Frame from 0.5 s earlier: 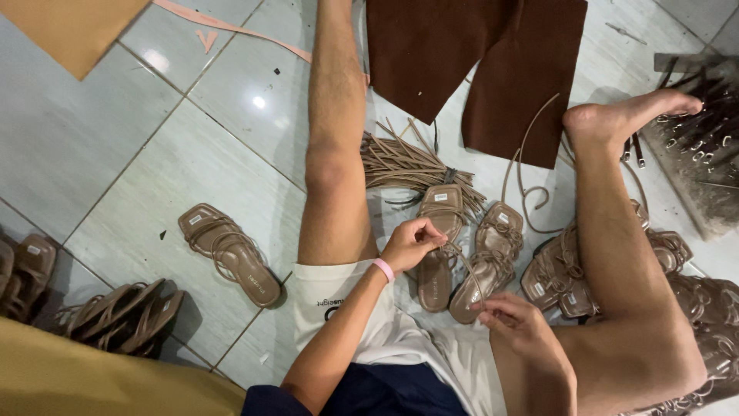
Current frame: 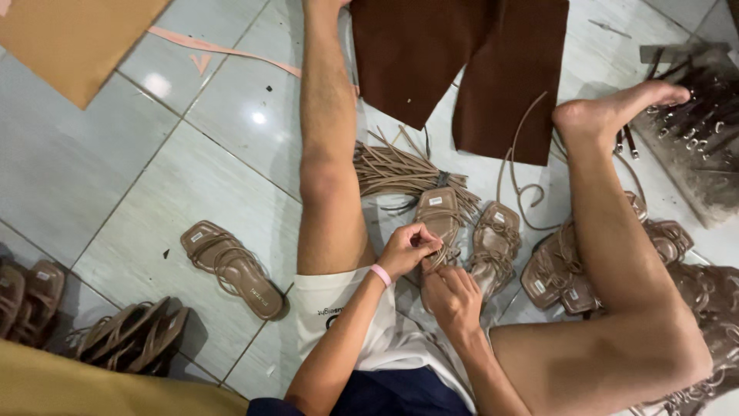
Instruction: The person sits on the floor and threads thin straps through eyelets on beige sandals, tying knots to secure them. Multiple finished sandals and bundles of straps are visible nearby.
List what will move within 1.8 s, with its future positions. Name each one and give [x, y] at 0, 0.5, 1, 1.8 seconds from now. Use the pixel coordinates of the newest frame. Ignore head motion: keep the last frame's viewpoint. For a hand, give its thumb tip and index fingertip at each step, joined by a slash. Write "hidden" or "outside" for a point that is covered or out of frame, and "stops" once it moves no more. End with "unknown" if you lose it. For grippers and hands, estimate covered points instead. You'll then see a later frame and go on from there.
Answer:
right hand: [430, 275]/[427, 274] [436, 279]/[434, 268] [425, 269]/[426, 277] [435, 261]/[450, 255]

